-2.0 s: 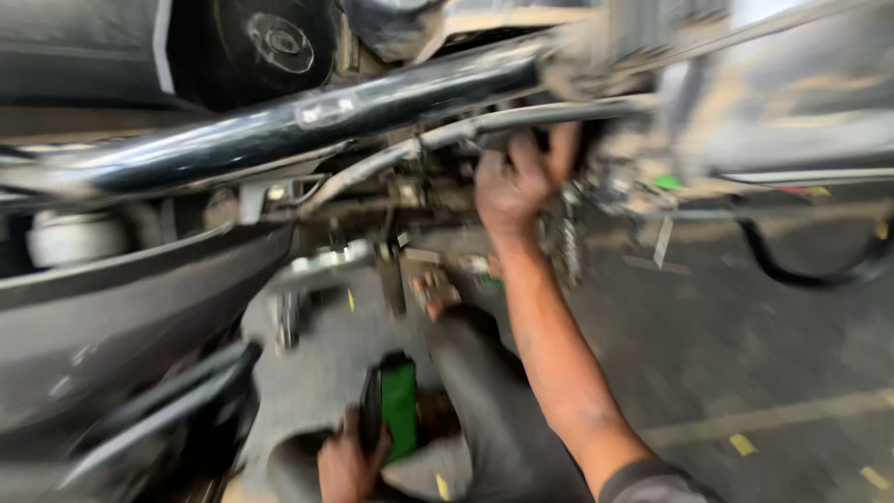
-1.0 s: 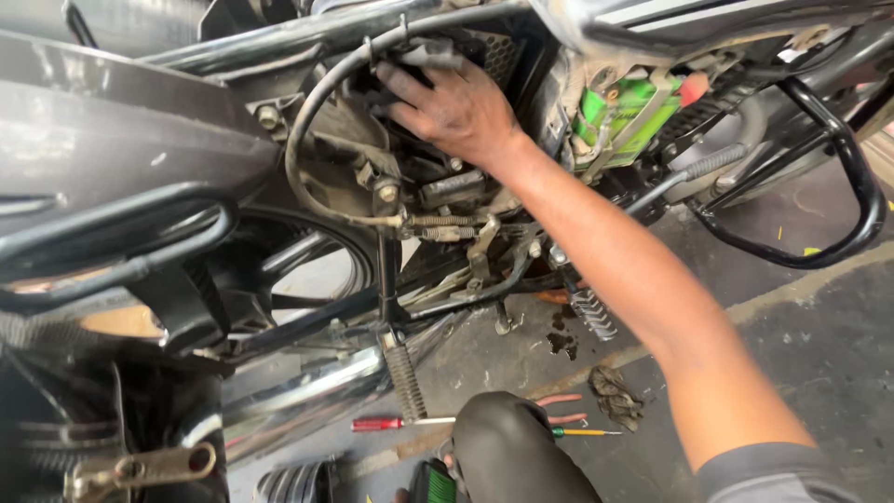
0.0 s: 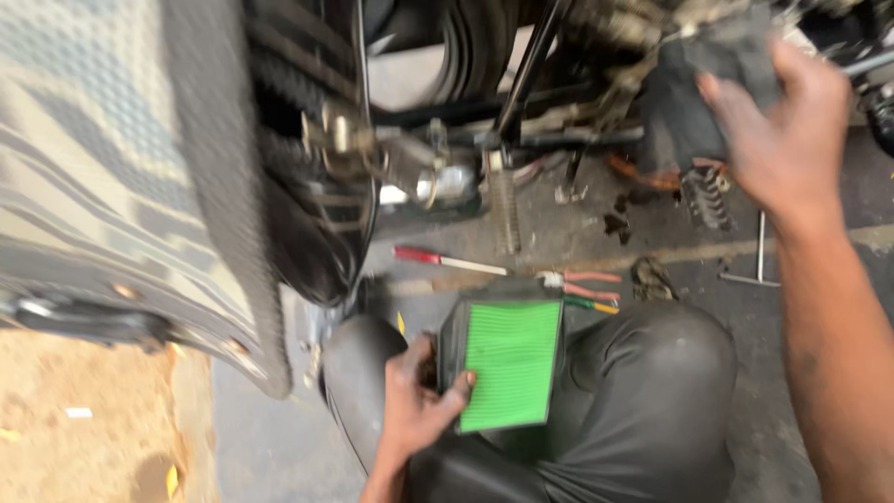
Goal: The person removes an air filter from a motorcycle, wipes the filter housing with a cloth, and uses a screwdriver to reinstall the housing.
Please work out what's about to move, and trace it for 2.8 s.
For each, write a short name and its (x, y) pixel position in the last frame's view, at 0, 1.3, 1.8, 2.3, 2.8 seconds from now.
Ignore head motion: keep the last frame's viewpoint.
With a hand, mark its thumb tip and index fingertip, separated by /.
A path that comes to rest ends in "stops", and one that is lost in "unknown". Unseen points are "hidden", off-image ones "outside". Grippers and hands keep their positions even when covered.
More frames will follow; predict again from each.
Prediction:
green pleated air filter: (506, 363) (637, 196) (598, 162) (624, 182) (668, 113)
dark wiping cloth: (701, 98) (520, 331) stops
left hand: (469, 373)/(438, 373) (584, 210)/(574, 173) (559, 198)/(537, 190) (544, 195)/(536, 175) (560, 139)/(551, 119)
right hand: (703, 96)/(710, 80) (754, 200)/(624, 186) (694, 234)/(673, 163) (663, 259)/(697, 177) (655, 198)/(805, 109)

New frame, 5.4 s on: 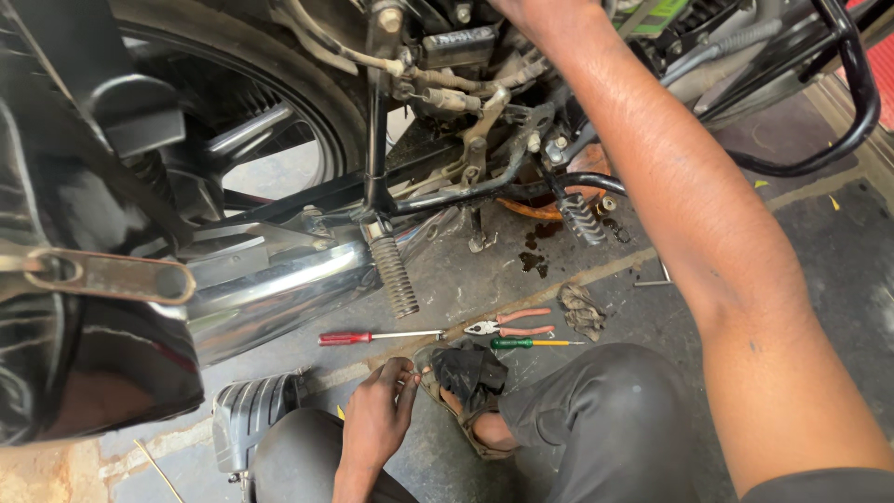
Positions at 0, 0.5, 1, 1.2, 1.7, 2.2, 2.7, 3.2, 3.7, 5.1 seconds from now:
dark wiping cloth: (469, 372) (469, 372) (469, 372) (469, 372) (454, 354) (651, 292) outside outside outside (229, 479)
black plastic air filter housing cover: (256, 416) (256, 416) (256, 416) (256, 416) (264, 406) (212, 474) outside outside outside outside
left hand: (415, 379)/(408, 367) (415, 370)/(408, 360) (220, 462)/(214, 450) (180, 502)/(177, 499) (273, 446)/(236, 460) outside outside outside outside outside

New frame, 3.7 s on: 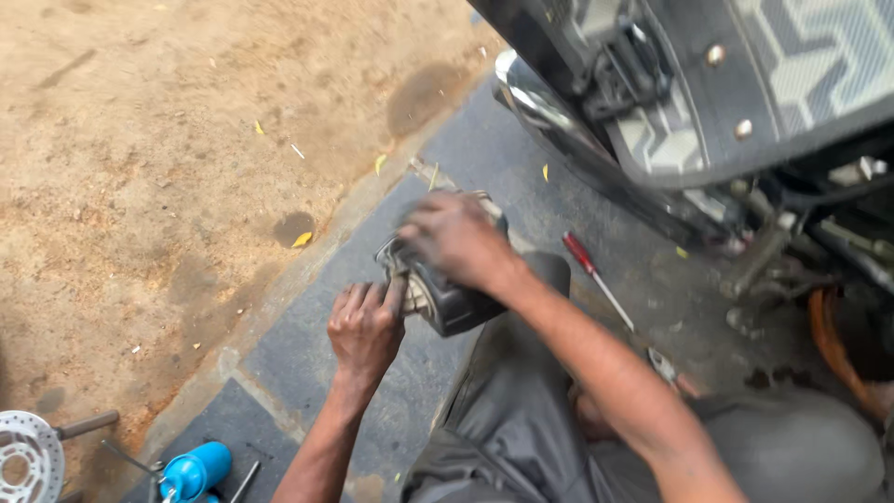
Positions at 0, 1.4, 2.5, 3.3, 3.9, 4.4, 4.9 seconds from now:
dark wiping cloth: (419, 224) (532, 210) (391, 157) (386, 227) (426, 214) (411, 284) (476, 407)
black plastic air filter housing cover: (450, 268) (322, 153) (298, 165) (363, 198) (396, 234) (380, 205) (385, 289)
left hand: (390, 303)/(397, 284) (245, 255)/(291, 252) (236, 256)/(288, 234) (265, 263)/(299, 246) (349, 301)/(328, 296) (353, 273)/(335, 278) (343, 344)/(308, 320)
right hand: (406, 243)/(410, 235) (590, 231)/(590, 199) (393, 187)/(380, 147) (391, 234)/(379, 222) (447, 241)/(450, 212) (427, 269)/(440, 249) (494, 370)/(481, 355)

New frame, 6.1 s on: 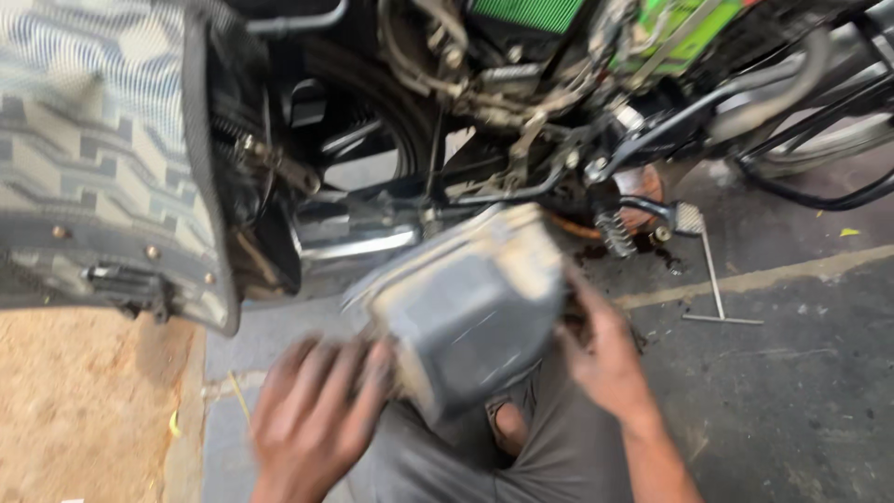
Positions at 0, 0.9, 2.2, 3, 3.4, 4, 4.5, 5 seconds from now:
black plastic air filter housing cover: (468, 310) (517, 65) (535, 48) (519, 48) (516, 51) (512, 51) (527, 24) (533, 18)
left hand: (375, 365)/(375, 341) (464, 28)/(470, 19) (485, 20)/(485, 3) (476, 18)/outside (475, 25)/(476, 12) (480, 16)/(483, 3) outside (467, 27)/outside
right hand: (553, 326)/(559, 261) (564, 53)/outside outside outside outside outside outside outside

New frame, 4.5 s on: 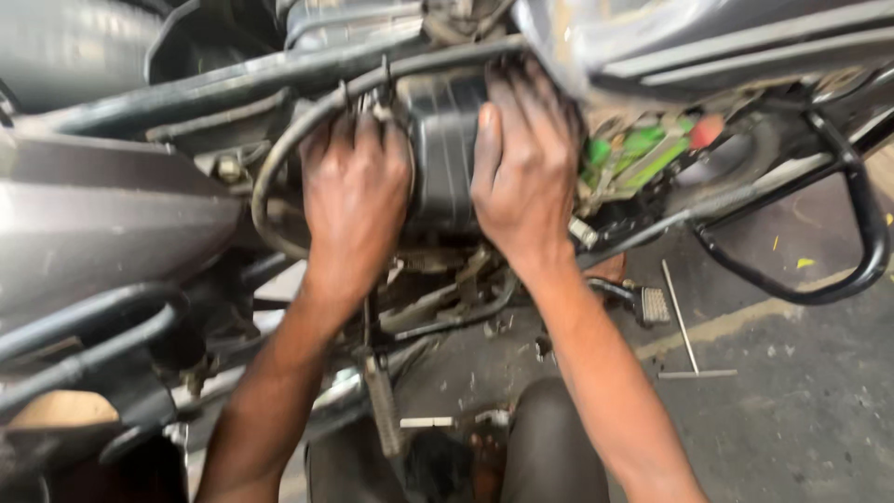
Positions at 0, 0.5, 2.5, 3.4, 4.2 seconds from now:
green and yellow screwdriver: hidden hidden (568, 426) (711, 392) (580, 207)
left hand: (381, 161)/(379, 144) (362, 230)/(339, 188) (470, 226)/(390, 183) (458, 209)/(460, 239) (538, 186)/(534, 190)
right hand: (492, 122)/(495, 93) (464, 180)/(472, 122) (540, 406)/(559, 420) (686, 451)/(706, 439) (602, 262)/(623, 231)

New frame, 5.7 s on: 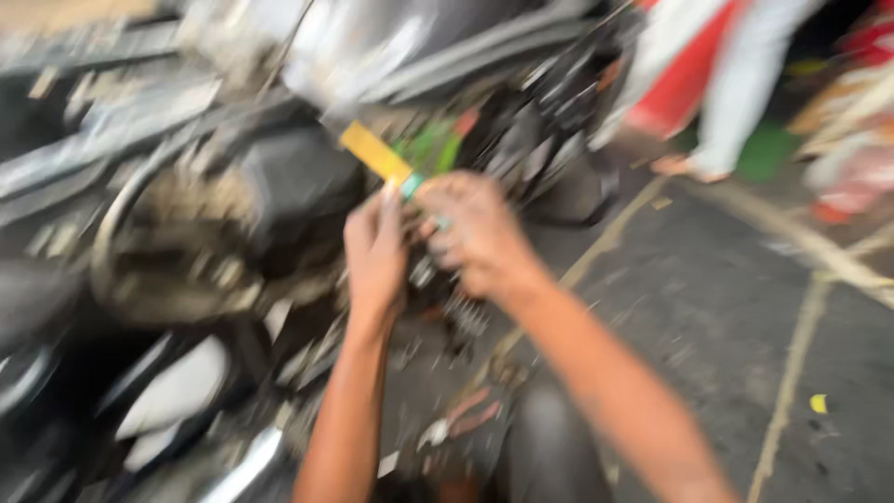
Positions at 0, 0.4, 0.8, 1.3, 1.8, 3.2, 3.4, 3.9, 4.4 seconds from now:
green and yellow screwdriver: (391, 170) (397, 177) (387, 186) (386, 194) (384, 175) (379, 171) (383, 173) (367, 165) (381, 169)
left hand: (394, 179)/(418, 187) (417, 177)/(431, 170) (399, 188)/(442, 172) (395, 187)/(444, 174) (397, 184)/(445, 172) (402, 178)/(446, 170) (407, 175)/(451, 170) (393, 171)/(442, 165) (399, 169)/(450, 167)
right hand: (429, 188)/(434, 188) (449, 234)/(458, 193) (455, 219)/(452, 245) (442, 241)/(445, 217) (454, 231)/(460, 223) (449, 216)/(445, 223) (438, 226)/(452, 207) (422, 194)/(431, 205) (429, 217)/(456, 208)

